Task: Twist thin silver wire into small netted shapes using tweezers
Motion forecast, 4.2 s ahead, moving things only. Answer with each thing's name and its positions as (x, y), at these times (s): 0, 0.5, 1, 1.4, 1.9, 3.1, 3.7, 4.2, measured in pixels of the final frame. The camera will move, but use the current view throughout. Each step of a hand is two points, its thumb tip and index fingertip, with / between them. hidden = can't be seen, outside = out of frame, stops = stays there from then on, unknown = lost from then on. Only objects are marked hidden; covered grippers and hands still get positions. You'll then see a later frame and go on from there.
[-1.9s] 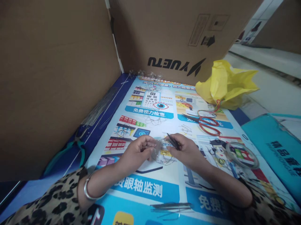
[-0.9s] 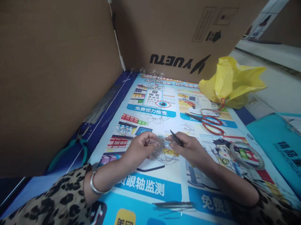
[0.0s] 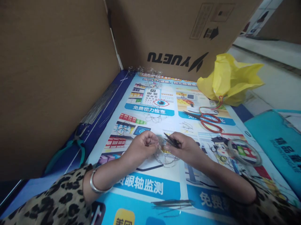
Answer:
yellow-handled needle-nose pliers: (174, 142) (178, 139) (179, 138) (178, 137) (175, 137) (176, 137) stops
round silver wire net: (166, 154) (166, 154) (164, 153) (164, 153) (163, 154) (163, 150) (160, 148) (164, 151)
left hand: (160, 145)/(157, 141) (159, 145)/(156, 141) (154, 141)/(153, 138) (152, 143)/(154, 140) (153, 144)/(158, 141) (158, 165)/(158, 134) (157, 155)/(156, 135) (155, 143)/(156, 147)
right hand: (166, 147)/(172, 147) (168, 141)/(169, 143) (169, 139)/(170, 143) (169, 138)/(171, 143) (166, 139)/(170, 144) (166, 138)/(167, 140) (168, 137)/(168, 137) (167, 138)/(166, 139)

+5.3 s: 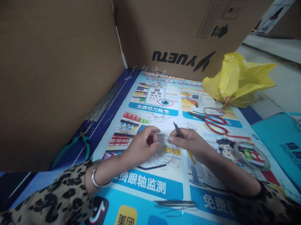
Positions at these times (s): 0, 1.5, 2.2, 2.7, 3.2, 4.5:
yellow-handled needle-nose pliers: (181, 137) (182, 136) (171, 173) (167, 170) (169, 167) (171, 171)
round silver wire net: (166, 152) (155, 149) (153, 150) (158, 151) (159, 148) (155, 148)
left hand: (158, 143)/(160, 133) (155, 131)/(153, 132) (155, 132)/(153, 135) (159, 137)/(158, 141) (157, 135)/(156, 140) (153, 132)/(153, 135)
right hand: (169, 139)/(171, 141) (171, 135)/(167, 136) (173, 165)/(151, 153) (171, 159)/(157, 148) (172, 159)/(157, 148) (171, 170)/(153, 152)

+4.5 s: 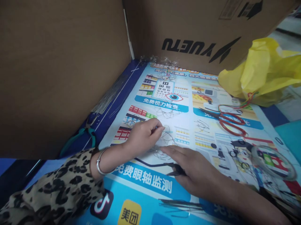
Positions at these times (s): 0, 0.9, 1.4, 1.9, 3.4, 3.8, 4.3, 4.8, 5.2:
yellow-handled needle-nose pliers: (179, 171) (175, 168) (175, 167) (173, 164) (211, 144) (209, 144) (221, 133) (227, 128) (215, 128)
right hand: (179, 170)/(160, 149) (177, 168)/(163, 151) (178, 166)/(162, 147) (178, 164)/(160, 141) (194, 138)/(188, 140) (192, 140)/(188, 144) (210, 127)/(200, 137) (219, 127)/(221, 130) (209, 128)/(211, 129)

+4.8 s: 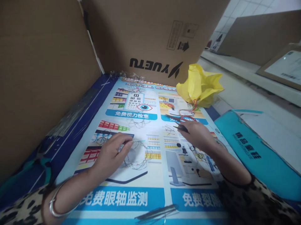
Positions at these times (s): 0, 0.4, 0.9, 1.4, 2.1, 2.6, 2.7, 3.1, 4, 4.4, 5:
yellow-handled needle-nose pliers: (184, 129) (178, 130) (180, 130) (184, 127) (186, 127) (182, 131) (181, 132) (170, 164) (171, 174) (174, 147) (157, 177)
short thin silver wire: hidden hidden hidden hidden hidden hidden hidden (137, 196) (138, 190) (148, 158) (139, 164)
left hand: (131, 143)/(133, 143) (131, 143)/(132, 141) (130, 143)/(132, 142) (130, 143)/(132, 138) (130, 142)/(133, 140) (131, 143)/(133, 140) (130, 143)/(132, 138) (152, 202)/(150, 183) (143, 186)/(142, 197) (134, 170)/(143, 179) (131, 168)/(136, 166)
right hand: (179, 129)/(182, 131) (174, 130)/(176, 131) (175, 132)/(178, 134) (177, 128)/(184, 133) (180, 128)/(184, 132) (174, 133)/(182, 136) (173, 134)/(180, 138) (167, 165)/(165, 167) (162, 179)/(157, 173) (162, 149)/(164, 148) (156, 180)/(153, 193)

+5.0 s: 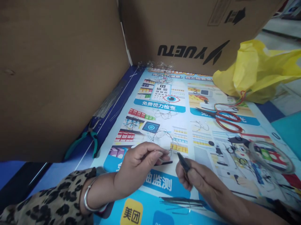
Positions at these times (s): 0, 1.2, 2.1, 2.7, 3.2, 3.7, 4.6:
yellow-handled needle-nose pliers: (187, 168) (253, 96) (219, 95) (198, 99) (190, 106) (191, 105) (187, 103)
short thin silver wire: (169, 151) (223, 91) (201, 96) (182, 74) (180, 77) (181, 76) (177, 82)
left hand: (161, 153)/(166, 152) (221, 89)/(225, 88) (202, 92)/(204, 99) (172, 65)/(174, 73) (170, 60)/(171, 69) (172, 62)/(174, 69) (183, 66)/(172, 73)
right hand: (186, 170)/(181, 182) (225, 97)/(215, 109) (205, 98)/(202, 107) (205, 91)/(187, 107) (195, 100)/(181, 119) (197, 100)/(185, 119) (187, 103)/(186, 120)

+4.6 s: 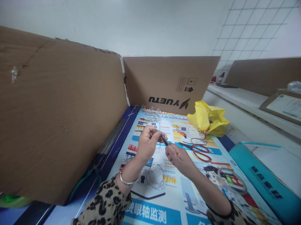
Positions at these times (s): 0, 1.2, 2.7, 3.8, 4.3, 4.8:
left hand: (161, 131)/(157, 132) (164, 134)/(159, 135) (160, 133)/(162, 133) (159, 134)/(162, 132) (160, 134)/(163, 132) (160, 135)/(163, 135)

